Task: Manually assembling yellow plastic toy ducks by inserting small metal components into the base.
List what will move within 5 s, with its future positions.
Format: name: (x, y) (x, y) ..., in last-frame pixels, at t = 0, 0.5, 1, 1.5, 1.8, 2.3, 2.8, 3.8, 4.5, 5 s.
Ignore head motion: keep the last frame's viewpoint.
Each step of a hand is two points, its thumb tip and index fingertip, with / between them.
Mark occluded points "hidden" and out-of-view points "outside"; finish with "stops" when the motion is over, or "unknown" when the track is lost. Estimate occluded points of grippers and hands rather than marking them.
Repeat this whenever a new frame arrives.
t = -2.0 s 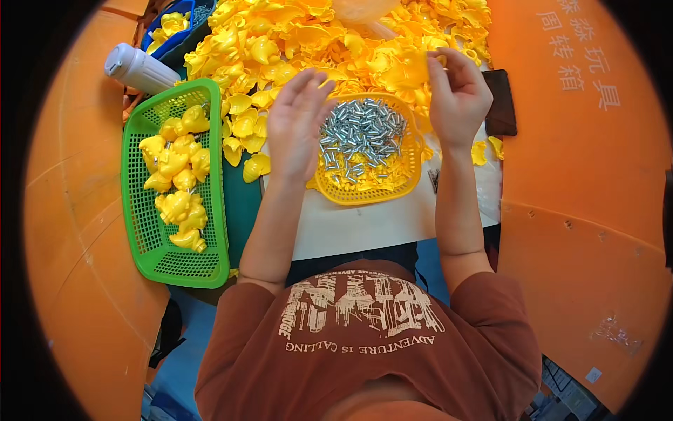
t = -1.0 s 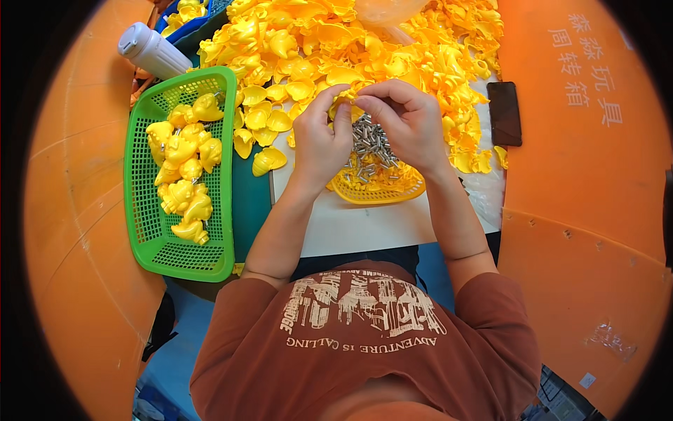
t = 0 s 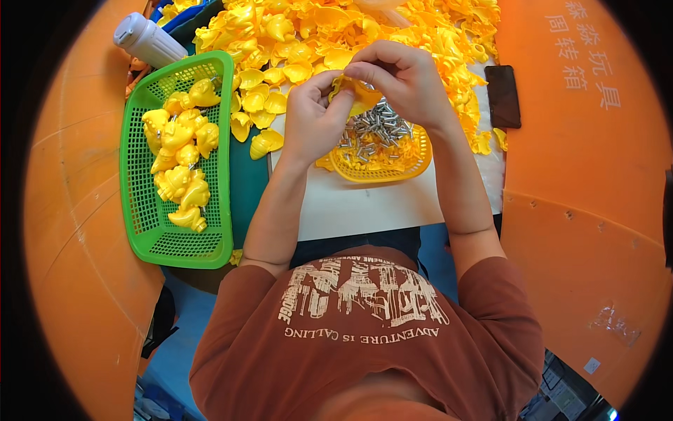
yellow duck body half: (355, 95) (297, 69) (323, 79) (340, 83) (345, 82) (334, 84) (323, 80) (271, 70) (304, 75) (308, 75)
small metal pin: hidden (277, 49) (309, 60) (336, 68) (335, 68) (329, 66) (318, 60) (243, 63) (283, 63) (291, 62)
left hand: (351, 88)/(356, 77) (292, 61)/(293, 56) (328, 72)/(324, 64) (351, 81)/(346, 73) (350, 84)/(346, 74) (345, 82)/(341, 74) (331, 78)/(328, 67) (265, 61)/(255, 56) (287, 61)/(299, 57) (267, 68)/(302, 51)
right hand: (354, 69)/(353, 69) (368, 88)/(370, 81) (378, 140)/(372, 132) (365, 78)/(365, 65) (369, 72)/(362, 59) (354, 78)/(349, 65) (338, 72)/(331, 64) (294, 84)/(299, 74) (334, 74)/(332, 76) (328, 82)/(330, 63)

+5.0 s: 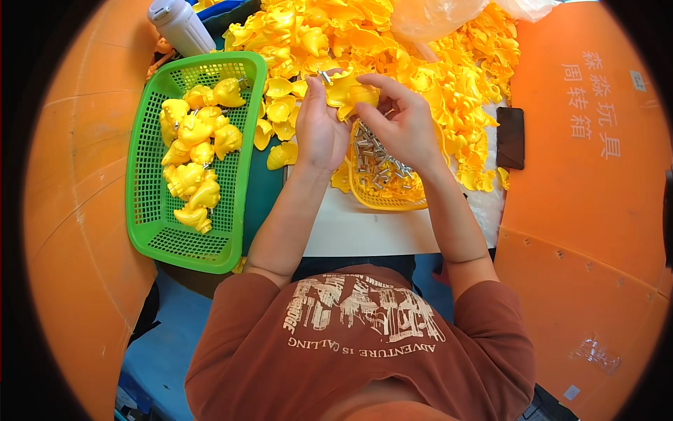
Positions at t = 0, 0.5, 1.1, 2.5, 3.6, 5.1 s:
yellow duck body half: (341, 95) (331, 85) (342, 87) (347, 92) (332, 88) (358, 108)
small metal pin: (326, 78) (309, 75) (321, 77) (328, 79) (312, 72) (358, 80)
small yellow plastic shell piece: (362, 96) (352, 94) (339, 92) (338, 99) hidden hidden
yellow duck body half: hidden hidden hidden hidden (355, 46) (368, 108)
left hand: (302, 80)/(338, 69) (293, 80)/(326, 64) (306, 80)/(340, 64) (314, 83)/(345, 65) (294, 79)/(320, 68) (336, 84)/(363, 78)
right hand: (359, 105)/(364, 86) (376, 117)/(378, 103) (354, 103)/(353, 96) (354, 111)/(352, 105) (368, 58)/(369, 42) (368, 145)/(375, 89)

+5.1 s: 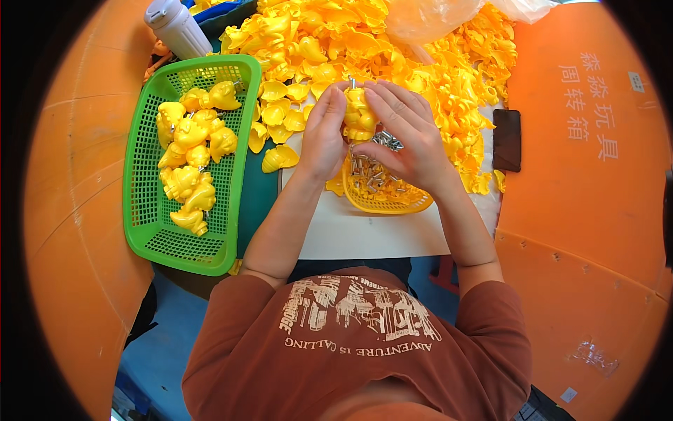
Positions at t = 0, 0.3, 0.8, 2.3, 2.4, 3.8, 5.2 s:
yellow duck body half: (352, 112) (351, 110) (360, 110) (357, 107) (354, 105) hidden (229, 109)
yellow duck body half: (362, 112) (361, 110) (368, 104) (362, 101) (359, 99) hidden (230, 106)
left hand: (331, 88)/(358, 82) (330, 87)/(356, 81) (360, 102)/(363, 89) (349, 95)/(355, 76) (346, 94)/(354, 76) (295, 76)/(310, 63) (360, 105)/(362, 90)
right hand: (362, 149)/(369, 92) (358, 143)/(365, 90) (378, 120)/(388, 78) (376, 95)/(373, 71) (374, 94)/(371, 69) (431, 91)/(433, 88) (378, 101)/(376, 93)

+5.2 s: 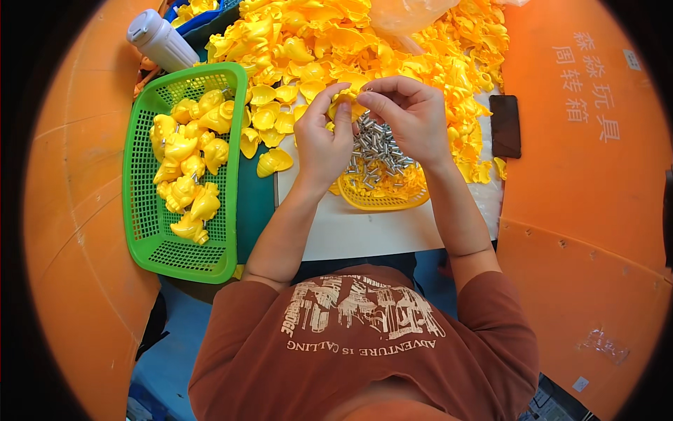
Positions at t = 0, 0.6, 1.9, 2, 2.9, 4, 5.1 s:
yellow duck body half: (347, 104) (340, 101) (319, 95) (314, 95) (323, 94) (329, 96) (321, 97)
small metal pin: hidden hidden (297, 87) (300, 87) (301, 83) (311, 82) (303, 78)
small yellow plastic shell piece: hidden hidden (353, 105) (356, 94) (357, 90) (321, 100) hidden
left hand: (348, 103)/(349, 88) (337, 95)/(338, 84) (333, 92)/(312, 81) (325, 88)/(313, 78) (343, 98)/(318, 79) (296, 91)/(320, 74) (285, 86)/(314, 73)
right hand: (365, 97)/(363, 89) (333, 81)/(327, 74) (353, 111)/(354, 89) (359, 108)/(359, 82) (355, 110)/(353, 86) (332, 102)/(331, 106) (419, 86)/(419, 77)

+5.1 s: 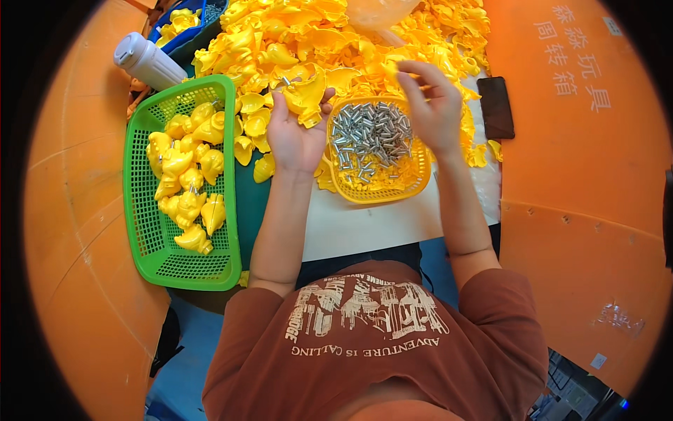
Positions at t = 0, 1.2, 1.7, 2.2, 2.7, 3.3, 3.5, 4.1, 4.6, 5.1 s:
yellow duck body half: (306, 99) (317, 107) (315, 109) (320, 108) (320, 106) (322, 108) (332, 114) (333, 111) (335, 113) (341, 116)
small metal pin: (287, 83) (300, 89) (297, 89) (304, 89) (302, 85) (305, 86) (319, 91) (319, 88) (322, 90) (330, 93)
tiny yellow plastic insert: hidden hidden hidden hidden hidden hidden hidden hidden (386, 114) (376, 104)
left hand: (270, 93)/(297, 77) (283, 99)/(311, 87) (281, 99)/(308, 89) (286, 97)/(313, 88) (285, 95)/(315, 84) (288, 95)/(315, 86) (301, 97)/(327, 90) (302, 94)/(329, 89) (303, 96)/(332, 90) (308, 97)/(346, 91)
right hand: (400, 76)/(399, 68) (364, 82)/(357, 79) (377, 127)/(378, 121) (381, 181)/(384, 180) (405, 166)/(400, 160) (390, 181)/(396, 180) (391, 174)/(392, 170) (384, 180)/(393, 178) (397, 121)/(395, 115) (387, 115)/(382, 103)

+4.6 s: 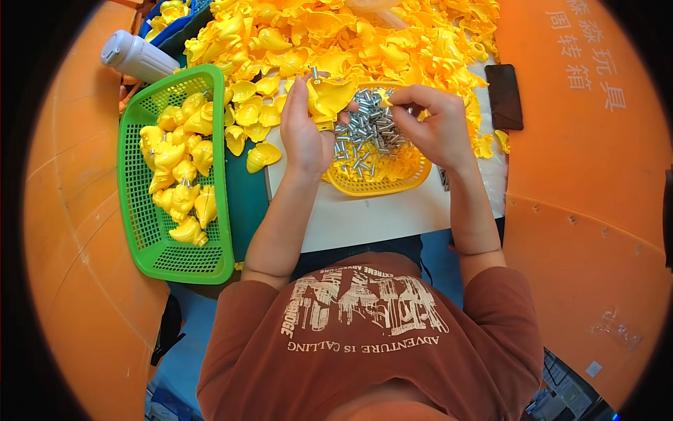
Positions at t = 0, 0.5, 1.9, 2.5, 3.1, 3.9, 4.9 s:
yellow duck body half: (330, 99) (337, 102) (292, 90) (296, 87) (316, 87) (333, 103) (337, 109)
small metal pin: (316, 75) (324, 78) (276, 71) (284, 68) (295, 72) (318, 83) (323, 94)
tiny yellow plastic insert: (385, 100) (374, 90) hidden hidden hidden hidden hidden
yellow duck body half: hidden hidden hidden (304, 76) (351, 92) (342, 96) (344, 102)
left hand: (294, 82)/(326, 75) (301, 83)/(342, 75) (259, 79)/(283, 68) (266, 76)/(297, 62) (276, 84)/(305, 61) (325, 108)/(330, 72) (345, 141)/(331, 78)
right hand: (397, 107)/(394, 101) (386, 101)/(381, 88) (296, 70)/(292, 55) (329, 66)/(314, 56) (340, 120)/(367, 66) (363, 78)/(354, 61) (360, 73)/(360, 70)

